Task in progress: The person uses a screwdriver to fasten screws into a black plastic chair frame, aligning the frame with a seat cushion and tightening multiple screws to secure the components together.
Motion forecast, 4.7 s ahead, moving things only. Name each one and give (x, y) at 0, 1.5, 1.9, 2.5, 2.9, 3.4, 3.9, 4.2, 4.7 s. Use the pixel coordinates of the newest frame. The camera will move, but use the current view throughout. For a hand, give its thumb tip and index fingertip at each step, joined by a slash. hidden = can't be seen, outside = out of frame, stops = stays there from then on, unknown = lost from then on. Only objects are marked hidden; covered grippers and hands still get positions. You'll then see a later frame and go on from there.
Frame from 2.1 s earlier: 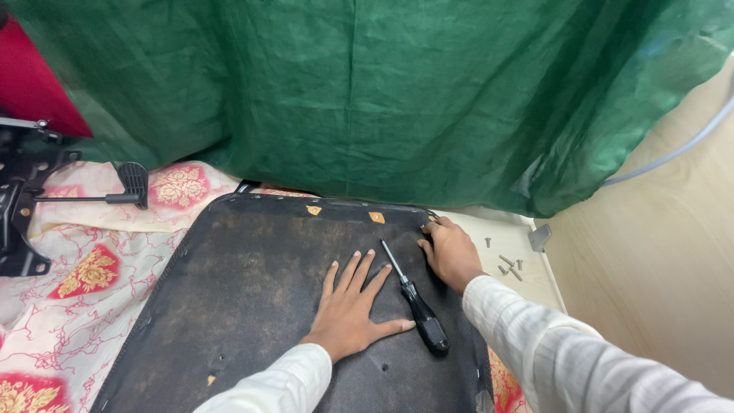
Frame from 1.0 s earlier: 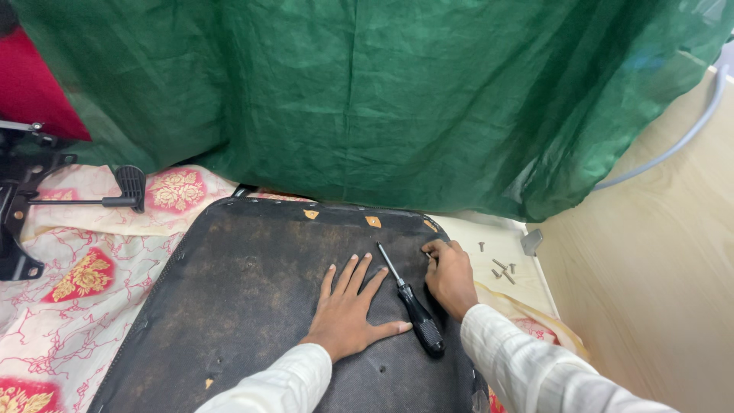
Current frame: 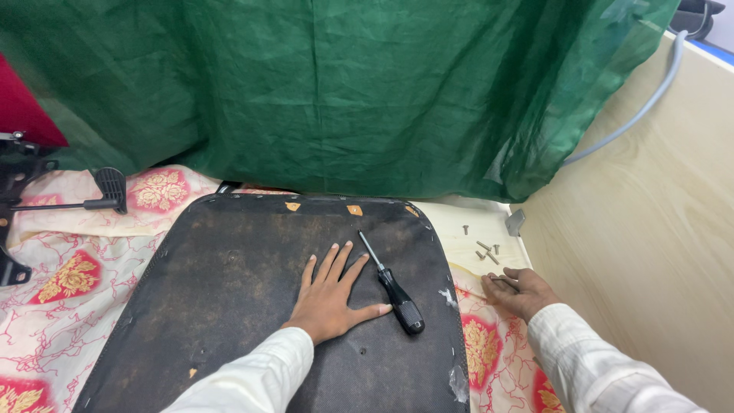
black seat cushion: (289, 307) (289, 307) (277, 320) (279, 327) (278, 312) (278, 155) (302, 85) (311, 102) (303, 96)
black-handled screwdriver: (391, 286) (408, 292) (412, 288) (430, 288) (457, 285) (501, 169) (499, 126) (496, 127) (491, 89)
left hand: (389, 311)/(364, 257) (230, 296)/(190, 270) (198, 292)/(133, 279) (172, 311)/(119, 319) (147, 284)/(109, 312) (103, 151)/(90, 165) (145, 88)/(128, 97) (167, 94)/(151, 107) (166, 81)/(150, 114)
right hand: (507, 272)/(495, 275) (406, 313)/(427, 299) (401, 307)/(450, 292) (412, 311)/(438, 330) (430, 297)/(442, 313) (471, 181)/(470, 180) (463, 140)/(472, 137) (457, 145)/(462, 141) (456, 120)/(459, 110)

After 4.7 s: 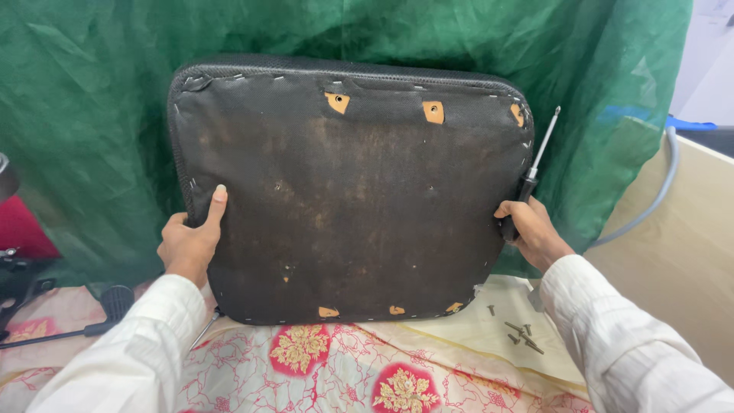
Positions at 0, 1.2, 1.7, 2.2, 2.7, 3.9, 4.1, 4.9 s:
black seat cushion: (350, 195) (364, 206) (394, 217) stops
black-handled screwdriver: (529, 181) (513, 317) outside outside outside outside outside outside
left hand: (228, 193)/(204, 221) (248, 284)/(200, 292) outside outside outside outside outside outside
right hand: (500, 212)/(498, 201) (489, 336)/(493, 317) outside outside outside outside outside outside

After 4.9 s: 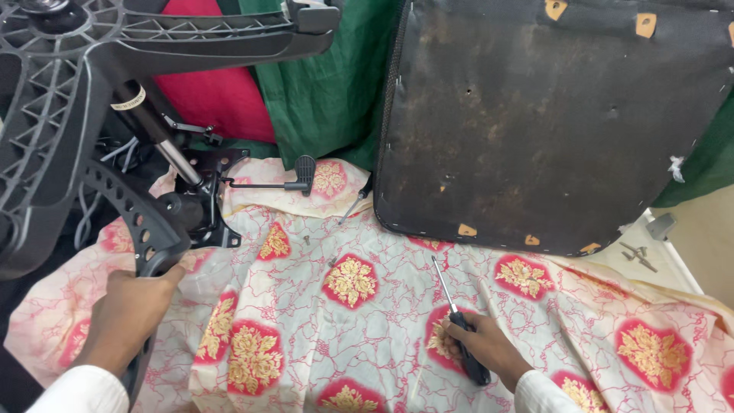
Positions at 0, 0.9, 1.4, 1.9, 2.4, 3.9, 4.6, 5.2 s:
black-handled screwdriver: (458, 321) (591, 312) (592, 309) (495, 301) (489, 310) (645, 286) (592, 331) (625, 281)
black plastic armrest frame: (126, 258) (341, 286) (356, 288) (333, 291) (363, 307) (543, 338) (543, 334) (550, 335)
left hand: (183, 272)/(135, 291) (433, 251)/(365, 247) (315, 265)/(290, 256) (244, 280)/(245, 289) (261, 296)/(259, 299) (437, 311)/(405, 259) (436, 299)/(404, 259) (433, 299)/(407, 251)
right hand: (446, 324)/(444, 338) (586, 320)/(593, 316) (584, 315)/(596, 323) (465, 304)/(469, 311) (466, 340)/(482, 308) (640, 296)/(646, 296) (597, 353)/(593, 334) (627, 279)/(648, 260)

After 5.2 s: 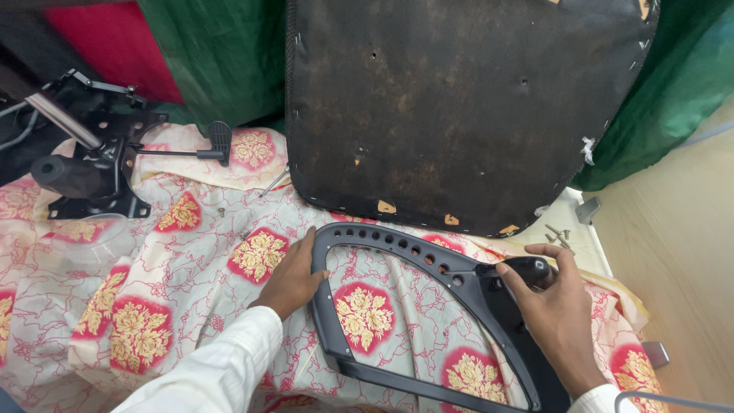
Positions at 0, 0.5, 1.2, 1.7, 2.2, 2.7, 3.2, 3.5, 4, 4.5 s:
black-handled screwdriver: (505, 273) (508, 267) (494, 261) (492, 254) (495, 254) (492, 253) (472, 248) (471, 245) (479, 246) (485, 254)
black plastic armrest frame: (430, 321) (427, 319) (423, 319) (423, 318) (422, 315) (422, 316) (412, 317) stops
left hand: (327, 275)/(309, 224) (323, 279)/(309, 227) (324, 278)/(308, 227) (325, 278)/(310, 228) (328, 272)/(305, 229) (416, 300)/(415, 248) (435, 298)/(430, 244) (437, 292)/(428, 249) (423, 302)/(423, 252) (423, 301)/(425, 251)
right hand: (505, 271)/(531, 254) (517, 258)/(540, 243) (499, 254)/(515, 228) (487, 229)/(503, 224) (489, 234)/(508, 214) (485, 234)/(510, 207) (467, 242)/(486, 203) (471, 231)/(493, 207) (477, 227)/(507, 219) (488, 239)/(512, 232)

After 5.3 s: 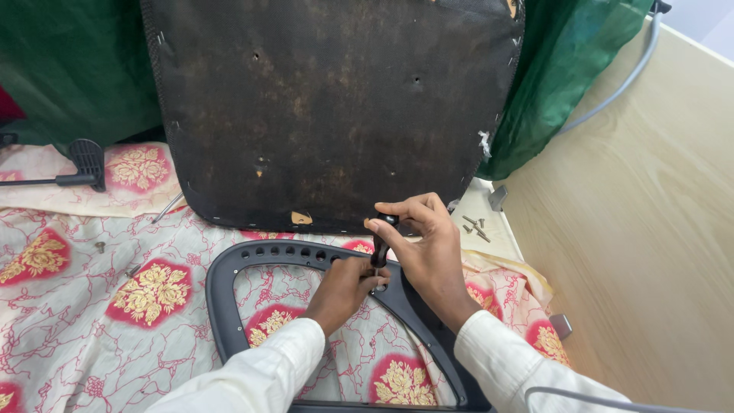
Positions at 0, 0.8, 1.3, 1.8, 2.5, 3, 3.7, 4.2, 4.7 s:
black-handled screwdriver: (381, 249) (387, 247) (374, 241) (375, 245) (386, 239) (411, 249) (394, 250) (388, 249) (395, 247)
left hand: (382, 280)/(381, 278) (386, 284)/(379, 279) (376, 282)/(369, 273) (391, 271)/(390, 262) (387, 267)/(393, 259) (416, 270)/(405, 252) (376, 280)/(362, 276) (366, 290)/(362, 299) (366, 287)/(365, 300)
right hand: (374, 226)/(380, 208) (377, 229)/(391, 212) (367, 232)/(372, 213) (387, 236)/(373, 219) (383, 230)/(389, 214) (440, 236)/(431, 223) (397, 226)/(410, 217) (390, 229)/(407, 210) (407, 229)/(411, 209)

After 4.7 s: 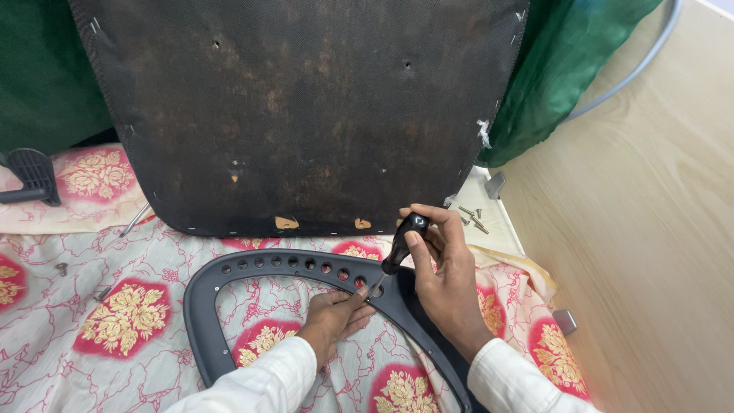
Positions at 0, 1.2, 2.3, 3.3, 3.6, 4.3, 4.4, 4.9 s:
black-handled screwdriver: (396, 256) (387, 258) (357, 265) (376, 257) (376, 255) (383, 266) (380, 266) (380, 231)
black plastic armrest frame: (325, 343) (328, 338) (334, 336) (331, 341) (333, 343) (330, 345) (330, 346) (317, 319)
left hand: (365, 290)/(364, 303) (364, 285)/(369, 300) (362, 289)/(364, 298) (364, 285)/(367, 301) (364, 286)/(365, 303) (362, 287)/(367, 309) (362, 288)/(368, 309) (353, 259)/(360, 276)
right hand: (408, 235)/(412, 213) (381, 235)/(394, 216) (341, 276)/(351, 248) (373, 234)/(379, 216) (382, 229)/(384, 207) (384, 241)/(394, 232) (384, 244)/(391, 233) (381, 206)/(396, 185)

